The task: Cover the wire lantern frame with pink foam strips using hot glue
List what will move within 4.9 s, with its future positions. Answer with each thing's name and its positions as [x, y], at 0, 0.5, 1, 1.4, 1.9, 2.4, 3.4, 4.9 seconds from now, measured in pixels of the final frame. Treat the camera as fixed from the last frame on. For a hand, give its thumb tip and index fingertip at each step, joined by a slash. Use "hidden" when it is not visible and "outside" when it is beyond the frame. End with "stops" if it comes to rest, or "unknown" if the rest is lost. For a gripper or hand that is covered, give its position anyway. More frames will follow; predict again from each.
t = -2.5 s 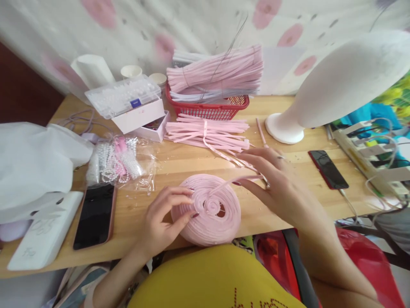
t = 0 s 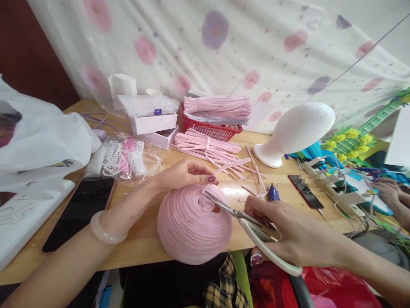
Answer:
pink foam-covered lantern dome: [195, 223] [191, 225] [191, 226] [190, 228] [194, 226] [197, 226] [210, 216] [202, 208]
scissors with pale green handles: [251, 226] [245, 225] [245, 219] [240, 210] [230, 195] [227, 195] [233, 188] [236, 189]
pink foam strip: [231, 165] [234, 169] [235, 169] [236, 170] [237, 169] [233, 169] [186, 151] [186, 151]
left hand: [218, 183]/[216, 183] [218, 186]/[216, 187] [220, 188]/[215, 188] [220, 189]/[217, 188] [220, 190]/[219, 188] [219, 189]/[216, 186] [196, 186]/[196, 179] [222, 255]/[199, 218]
right hand: [254, 234]/[260, 227] [240, 231]/[252, 229] [246, 218]/[248, 219] [232, 220]/[245, 211] [233, 200]/[227, 192] [232, 192]/[229, 190] [239, 186]/[240, 192] [217, 218]/[212, 209]

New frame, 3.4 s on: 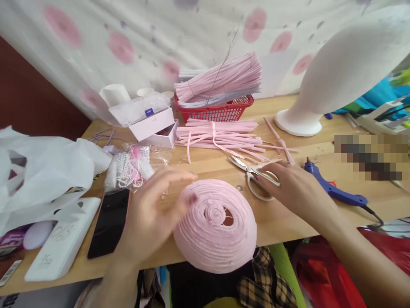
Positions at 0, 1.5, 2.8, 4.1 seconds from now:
pink foam-covered lantern dome: [215, 225] [209, 214] [208, 219] [217, 213]
left hand: [194, 192]/[194, 182] [240, 266]/[207, 224] [233, 251]/[207, 216] [225, 246]/[210, 190]
right hand: [257, 175]/[261, 180] [228, 223]/[221, 213] [224, 223]/[216, 211] [227, 241]/[245, 191]

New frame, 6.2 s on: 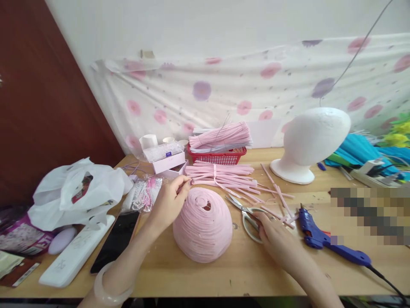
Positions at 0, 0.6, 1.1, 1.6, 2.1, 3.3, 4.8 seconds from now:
pink foam-covered lantern dome: [202, 224] [201, 223] [198, 215] [204, 222] [204, 219] [206, 212] [203, 214]
pink foam strip: [193, 182] [206, 211] [209, 213] [206, 211] [208, 208] [210, 206] [206, 209]
left hand: [190, 182]/[192, 188] [201, 220]/[202, 234] [209, 218]/[210, 234] [200, 203]/[202, 209] [201, 200]/[205, 206] [207, 206]/[210, 211] [198, 205]/[202, 208]
right hand: [264, 226]/[252, 218] [223, 225]/[210, 209] [219, 229]/[208, 215] [216, 231]/[209, 214] [221, 233]/[210, 214] [222, 235]/[216, 200] [217, 228]/[210, 205]

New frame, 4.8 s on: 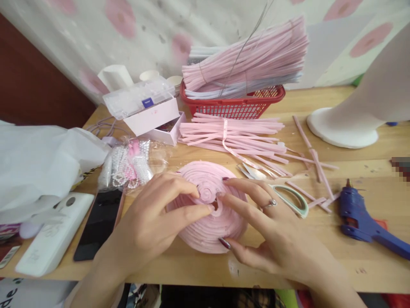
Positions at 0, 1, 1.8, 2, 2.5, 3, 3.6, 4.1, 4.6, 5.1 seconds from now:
scissors with pale green handles: [282, 193] [282, 193] [273, 194] [315, 225] outside outside [303, 244] [286, 224] [293, 229] [325, 256]
pink foam strip: [212, 206] [209, 207] [192, 228] [201, 246] [297, 270] [292, 244] [294, 192] [247, 175] stops
short pink foam piece: hidden hidden hidden hidden hidden hidden hidden hidden [255, 159] [273, 141]
left hand: [198, 207]/[206, 209] [191, 196]/[200, 206] [163, 250]/[173, 253] [166, 272]/[180, 282] [275, 277]/[306, 292] [273, 253]/[295, 265] [280, 194]/[286, 202] [262, 158]/[257, 149] [266, 153]/[260, 146] [262, 148]/[262, 149]
right hand: [228, 232]/[219, 199] [232, 230]/[219, 206] [275, 203]/[280, 202] [312, 230]/[307, 225] outside outside/[301, 298] [304, 249]/[308, 251] [300, 235]/[287, 230] [308, 242]/[292, 230] [342, 256]/[339, 229]

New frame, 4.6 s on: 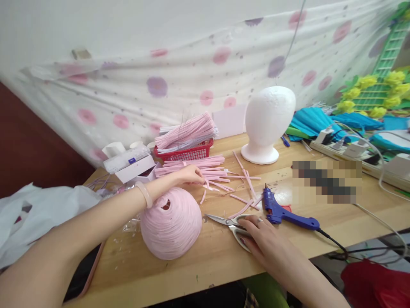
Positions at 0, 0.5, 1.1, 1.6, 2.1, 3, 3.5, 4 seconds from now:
scissors with pale green handles: [234, 227] [228, 222] stops
short pink foam piece: [206, 183] [190, 167] [165, 207] [166, 203] [164, 204] [173, 195] [160, 208] [162, 206]
left hand: [209, 177]/[208, 174] [187, 172]/[188, 172] [153, 219]/[164, 212] [155, 209]/[157, 204] [156, 215]/[156, 207] [151, 214]/[153, 204] [145, 221]/[150, 213] [155, 218]/[161, 205]
right hand: [244, 233]/[236, 229] [219, 214]/[219, 201] [176, 219]/[162, 209] [177, 200]/[175, 190] [176, 202]/[173, 193] [177, 198]/[173, 199] [172, 208]/[164, 209] [168, 203]/[163, 205]

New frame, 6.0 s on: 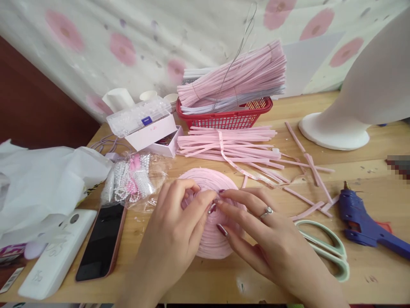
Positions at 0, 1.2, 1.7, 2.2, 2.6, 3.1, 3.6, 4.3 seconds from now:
left hand: [200, 203]/[214, 193] [201, 204]/[214, 198] [204, 200]/[214, 198] [200, 198]/[214, 192] [196, 204]/[209, 202] [194, 202]/[210, 202] [193, 204]/[210, 202] [200, 199]/[211, 193]
right hand: [227, 221]/[216, 207] [229, 226]/[218, 209] [233, 232]/[217, 219] [232, 233]/[215, 218] [233, 234]/[217, 218] [236, 235]/[216, 218] [235, 237]/[215, 219] [233, 237]/[217, 218]

